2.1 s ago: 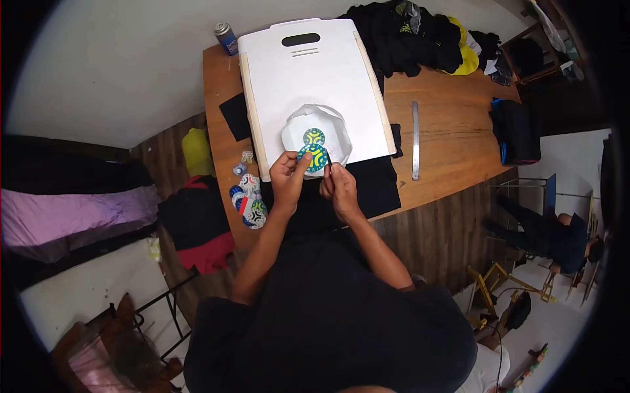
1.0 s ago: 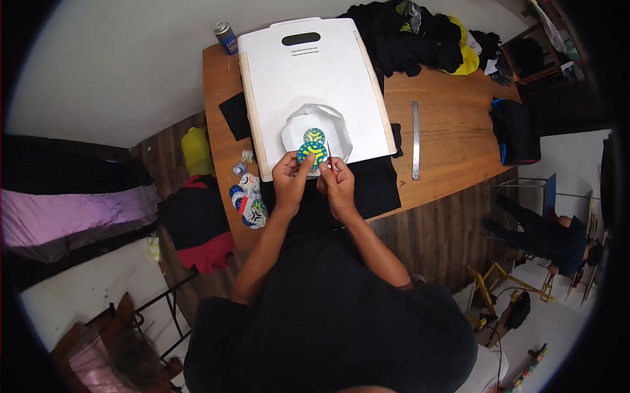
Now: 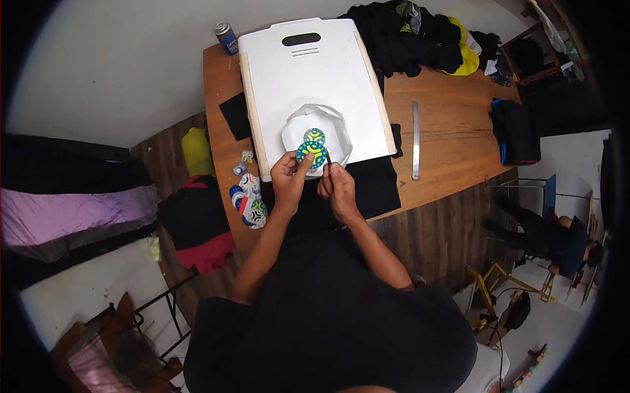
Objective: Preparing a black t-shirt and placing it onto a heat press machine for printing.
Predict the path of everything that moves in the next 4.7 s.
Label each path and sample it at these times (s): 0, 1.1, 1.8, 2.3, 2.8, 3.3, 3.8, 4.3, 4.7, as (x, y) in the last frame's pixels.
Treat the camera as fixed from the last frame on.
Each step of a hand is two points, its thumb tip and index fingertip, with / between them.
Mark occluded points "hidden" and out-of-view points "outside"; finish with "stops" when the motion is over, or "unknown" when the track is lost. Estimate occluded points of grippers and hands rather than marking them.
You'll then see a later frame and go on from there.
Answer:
small black thread snips: hidden hidden (331, 159) (330, 159) (330, 159) (329, 159) (333, 140) (326, 153) (326, 157)

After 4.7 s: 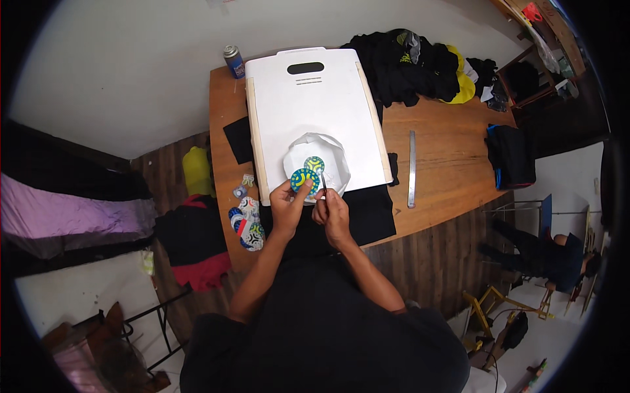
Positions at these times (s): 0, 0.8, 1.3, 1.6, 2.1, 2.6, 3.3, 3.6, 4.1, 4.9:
round teal and yellow patch: (305, 182) (304, 186) (306, 182) (306, 181) (305, 181) (306, 180) (303, 182) (319, 190) (387, 191) (343, 204)
small black thread snips: (324, 185) (324, 185) (323, 186) (322, 185) (321, 184) (321, 184) (322, 184) (341, 187) (405, 187) (366, 189)
right hand: (326, 189)/(313, 197) (313, 189)/(312, 191) (328, 191)/(315, 202) (326, 189)/(314, 201) (324, 188)/(313, 199) (324, 187)/(313, 199) (325, 190)/(314, 201) (343, 193)/(332, 205) (409, 190)/(400, 202) (371, 194)/(359, 206)

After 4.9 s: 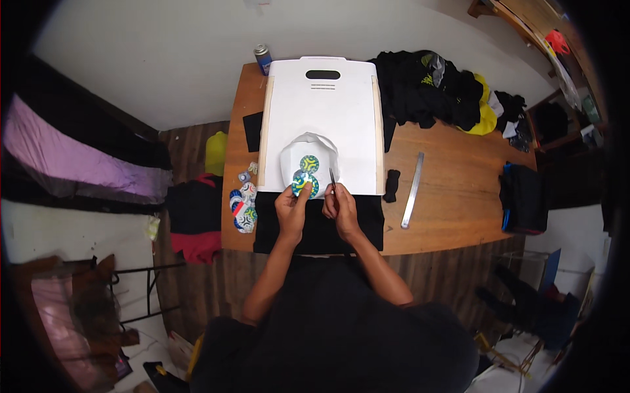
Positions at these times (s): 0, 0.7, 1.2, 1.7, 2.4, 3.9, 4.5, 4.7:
round teal and yellow patch: (305, 187) (294, 184) (308, 174) (308, 170) stops
small black thread snips: (333, 180) (315, 184) (325, 177) (323, 172) stops
left hand: (305, 185)/(307, 183) (294, 182)/(297, 178) (308, 169)/(310, 167) (308, 165)/(309, 163) stops
right hand: (336, 185)/(323, 194) (316, 189)/(305, 197) (328, 180)/(318, 192) (326, 176)/(317, 188) stops

